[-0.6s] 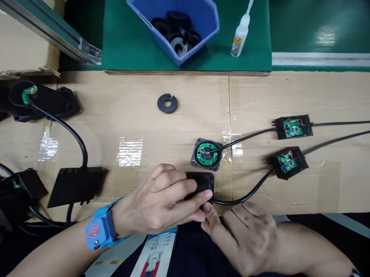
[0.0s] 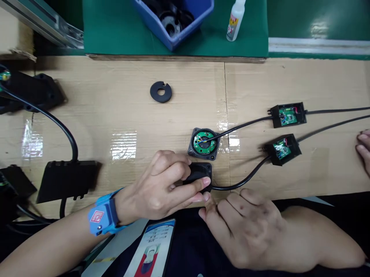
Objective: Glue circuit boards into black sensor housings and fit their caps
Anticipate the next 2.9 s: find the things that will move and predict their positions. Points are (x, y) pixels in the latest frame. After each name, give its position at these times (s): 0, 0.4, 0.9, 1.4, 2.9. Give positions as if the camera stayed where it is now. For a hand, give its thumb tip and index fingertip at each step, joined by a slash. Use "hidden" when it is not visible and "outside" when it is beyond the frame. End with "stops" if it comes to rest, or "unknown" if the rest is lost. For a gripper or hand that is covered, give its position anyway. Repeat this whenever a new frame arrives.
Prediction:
black slotted round cap: (161, 92) (161, 92) (161, 92) (161, 92) (206, 138)
left hand: (203, 194)/(207, 182) (203, 173)/(199, 146) (206, 161)/(207, 143) (206, 160)/(209, 143) (205, 150)/(216, 124)
right hand: (210, 208)/(210, 203) (320, 170)/(298, 175) (224, 210)/(222, 195) (235, 122)/(238, 125) (239, 138)/(247, 142)

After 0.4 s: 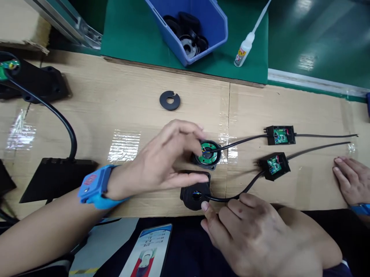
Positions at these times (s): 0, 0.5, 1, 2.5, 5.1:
black slotted round cap: (169, 100) (169, 100) (169, 100) (213, 151) hidden
left hand: (205, 183)/(205, 158) (207, 171)/(211, 155) (207, 170)/(212, 155) (211, 163)/(222, 140) outside
right hand: (304, 188)/(286, 191) (222, 220)/(219, 205) (237, 139)/(238, 141) (240, 153)/(246, 157) unknown

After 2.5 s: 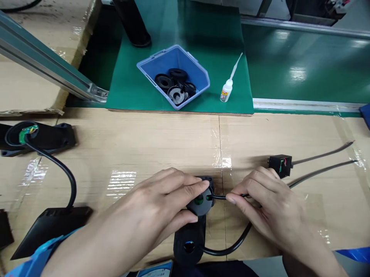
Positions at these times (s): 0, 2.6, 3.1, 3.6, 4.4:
black sensor housing with cable: (201, 197) hidden hidden (196, 195) (200, 189)
black sensor housing with cable: (190, 242) hidden hidden (181, 243) (194, 230)
black slotted round cap: (189, 247) hidden hidden (183, 249) (193, 236)
black slotted round cap: (200, 200) hidden hidden (193, 199) (201, 191)
left hand: (198, 215)/(209, 186) outside unknown

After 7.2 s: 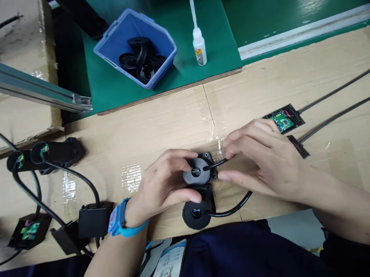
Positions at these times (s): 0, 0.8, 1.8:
black sensor housing with cable: (198, 170) (213, 169) hidden
black sensor housing with cable: (198, 210) (216, 214) hidden
black slotted round cap: (197, 213) (216, 218) hidden
black slotted round cap: (196, 172) (212, 168) hidden
left hand: (203, 201)/(189, 171) (162, 169)/(154, 140) (199, 179)/(191, 158)
right hand: (220, 177)/(230, 161) (241, 188)/(255, 181) unknown

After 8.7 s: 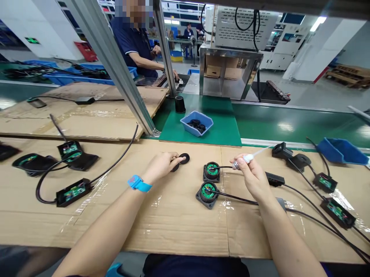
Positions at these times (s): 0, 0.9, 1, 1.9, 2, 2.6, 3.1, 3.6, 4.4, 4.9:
white glue bottle: (243, 161) (244, 166) (244, 166) (245, 181) (244, 181) (236, 182) (236, 181) (234, 181) stops
black sensor housing with cable: (208, 193) (207, 193) (205, 196) (203, 202) (203, 202) (202, 204) stops
left hand: (184, 157)/(178, 163) (209, 202)/(209, 185) (205, 202)/(207, 184) (204, 204)/(204, 188) stops
right hand: (239, 159)/(236, 159) (247, 159)/(241, 162) (247, 158)/(243, 164) (237, 176)/(238, 182) (237, 176)/(236, 183) (230, 179)/(230, 185) (232, 178)/(231, 184) (226, 178)/(230, 185) (220, 182)/(230, 187) (220, 181)/(230, 188)

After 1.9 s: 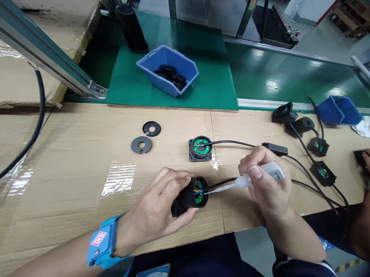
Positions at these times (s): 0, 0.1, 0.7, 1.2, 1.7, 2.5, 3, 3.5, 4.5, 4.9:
white glue bottle: (263, 175) (262, 174) (247, 178) (248, 176) (244, 175) (241, 177) (241, 177) (243, 180) (233, 169) (231, 168)
left hand: (193, 201)/(192, 183) (193, 200)/(193, 183) (191, 200)/(191, 182) (193, 202)/(192, 183) (193, 202)/(193, 183) (193, 202)/(194, 185) (192, 201)/(193, 185) (194, 205)/(192, 183) (199, 211)/(205, 182) (197, 213)/(203, 181)
right hand: (251, 167)/(248, 174) (251, 169)/(245, 175) (241, 177)/(235, 178) (245, 175)/(236, 178) (232, 174)/(234, 178) (221, 182)/(235, 182) (220, 178)/(235, 183) (218, 187)/(237, 186) (213, 169)/(229, 174) (211, 169)/(225, 174)

